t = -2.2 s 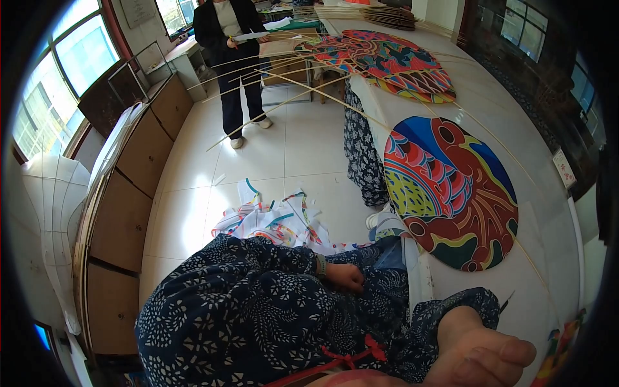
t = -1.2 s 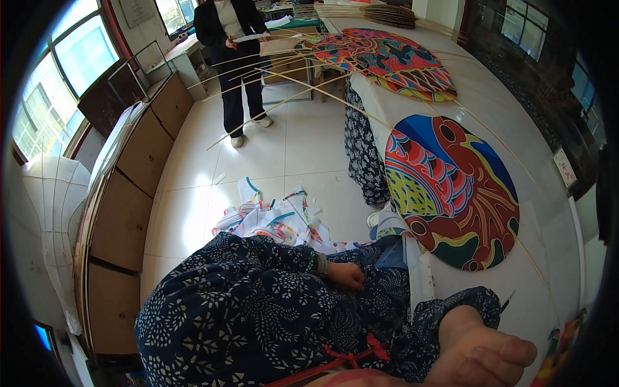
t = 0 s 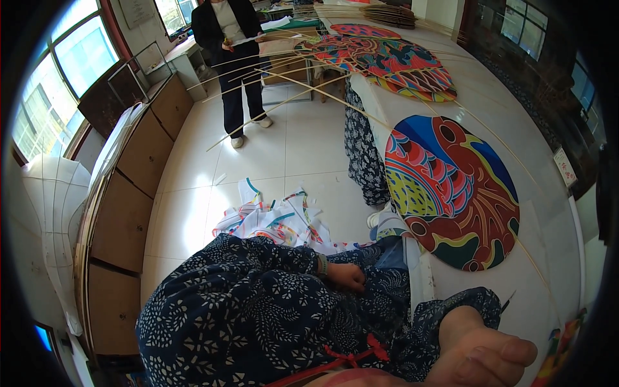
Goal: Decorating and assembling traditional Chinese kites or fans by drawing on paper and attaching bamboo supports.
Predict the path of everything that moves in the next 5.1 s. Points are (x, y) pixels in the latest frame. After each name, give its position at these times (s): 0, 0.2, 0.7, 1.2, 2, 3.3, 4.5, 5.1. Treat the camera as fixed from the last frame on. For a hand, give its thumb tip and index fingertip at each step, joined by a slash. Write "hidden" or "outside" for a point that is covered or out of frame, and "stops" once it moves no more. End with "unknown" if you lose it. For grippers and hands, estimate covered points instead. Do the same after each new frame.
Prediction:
round fish-painted kite on bamboo stick: (452, 192) (452, 192) (452, 192) (452, 192) (452, 192) (452, 192) (454, 208) (448, 207)
red-handled scissors: hidden hidden outside outside outside hidden (496, 385) (480, 322)
right hand: outside/(462, 372) outside outside/(448, 381) outside/(437, 379) outside/(436, 362) (513, 297)/(527, 270) (498, 380)/(493, 385) (484, 332)/(489, 319)

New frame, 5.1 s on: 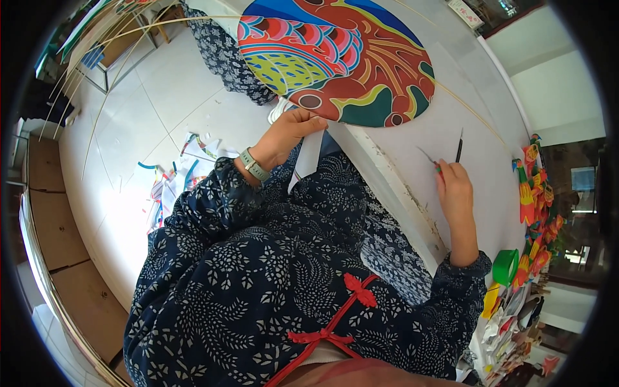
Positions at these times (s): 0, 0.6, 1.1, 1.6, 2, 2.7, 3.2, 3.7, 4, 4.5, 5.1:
red-handled scissors: (435, 165) (416, 149) (368, 143) (365, 140) (365, 139) (364, 139) (362, 139) (364, 139) (364, 139) (363, 140) (357, 137)
white fabric offcut with striped edge: (308, 157) (299, 166) stops
right hand: (447, 176)/(444, 161) (422, 161)/(414, 148) (381, 153)/(368, 155) (380, 150)/(364, 153) (376, 149)/(363, 153) (373, 149)/(363, 154) (370, 148)/(363, 153) (372, 150)/(364, 153) (371, 150)/(364, 154) (369, 150)/(363, 155) (362, 148)/(358, 154)

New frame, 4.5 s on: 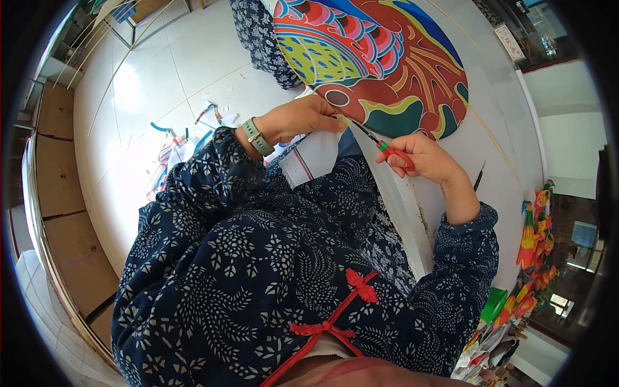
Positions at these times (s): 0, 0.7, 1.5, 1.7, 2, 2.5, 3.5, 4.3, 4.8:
red-handled scissors: (383, 146) (378, 142) (361, 182) (350, 158) (350, 136) (381, 137) (392, 126) (393, 124) (388, 124)
left hand: (344, 126)/(348, 128) (344, 126)/(349, 128) (345, 171)/(356, 172) (343, 146)/(351, 150) (344, 127)/(354, 131) (319, 91)/(329, 102) (320, 83)/(333, 94) stops
right hand: (387, 158)/(380, 161) (381, 155)/(375, 159) (360, 201)/(347, 193) (379, 174)/(368, 160) (376, 161)/(376, 141) (398, 157)/(406, 131) (406, 153)/(404, 124) (410, 148)/(409, 120) (404, 147)/(399, 122)

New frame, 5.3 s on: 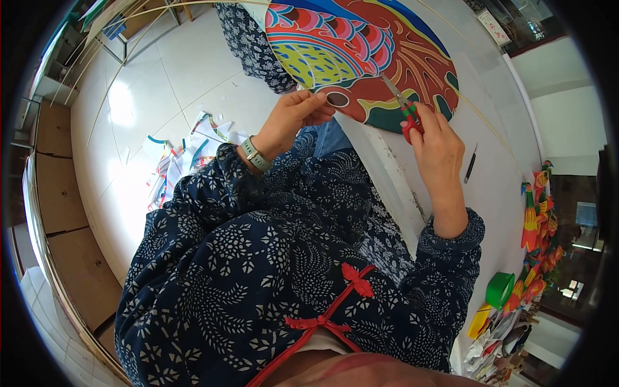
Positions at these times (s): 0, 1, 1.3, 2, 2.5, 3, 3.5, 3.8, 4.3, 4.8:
round fish-painted kite on bamboo stick: (362, 62) (368, 54) (368, 54) (363, 51) (359, 89) outside outside stops
red-handled scissors: (406, 108) (496, 223) (506, 220) stops
thin black craft knife: (471, 164) (471, 164) (477, 155) (494, 209) (515, 195) (523, 198) (521, 195) stops
left hand: (321, 94)/(330, 101) (328, 169)/(327, 179) (327, 167)/(326, 177) (241, 2)/outside (184, 51)/(184, 51) (155, 30)/(160, 27) (374, 32)/(377, 17) (394, 35)/(398, 24) (398, 36)/(394, 19) (391, 35)/(392, 23)
right hand: (414, 128)/(416, 104) (498, 230)/(500, 230) (458, 170)/(467, 158) (482, 189)/(483, 193) (501, 173)/(501, 178) (510, 180)/(509, 183) (507, 171)/(508, 168) (495, 156)/(500, 149) (440, 101)/(447, 80) (447, 106)/(449, 84)

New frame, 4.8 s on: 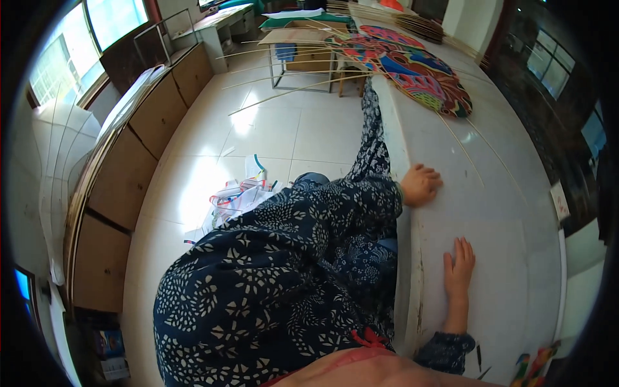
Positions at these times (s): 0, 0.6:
left hand: (432, 190)/(440, 182) (423, 207)/(433, 206)
right hand: (447, 256)/(459, 240) (448, 268)/(459, 250)

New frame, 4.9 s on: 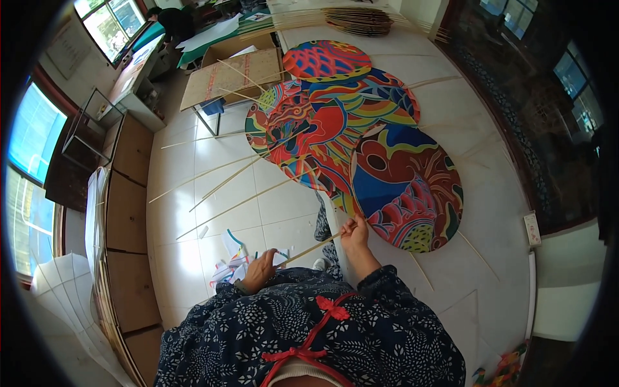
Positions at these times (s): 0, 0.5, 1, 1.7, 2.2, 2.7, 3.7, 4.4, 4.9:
round fish-painted kite on bamboo stick: (407, 188) (382, 128) (387, 156) (365, 104) (355, 100) (388, 111) (327, 121) (313, 125) (319, 113)
left hand: (275, 263)/(276, 256) (245, 224)/(247, 211) (249, 227)/(247, 226) (256, 182)/(254, 180) (248, 159)/(250, 152) (226, 185)/(229, 180) (186, 171)/(186, 171) (210, 154)/(211, 154) (215, 144)/(218, 130)
right hand: (357, 214)/(354, 215) (328, 167)/(324, 169) (328, 172)/(323, 174) (316, 130)/(315, 133) (311, 118)/(309, 121) (309, 131)/(304, 139) (267, 138)/(260, 142) (257, 149)/(254, 157) (299, 253)/(299, 255)

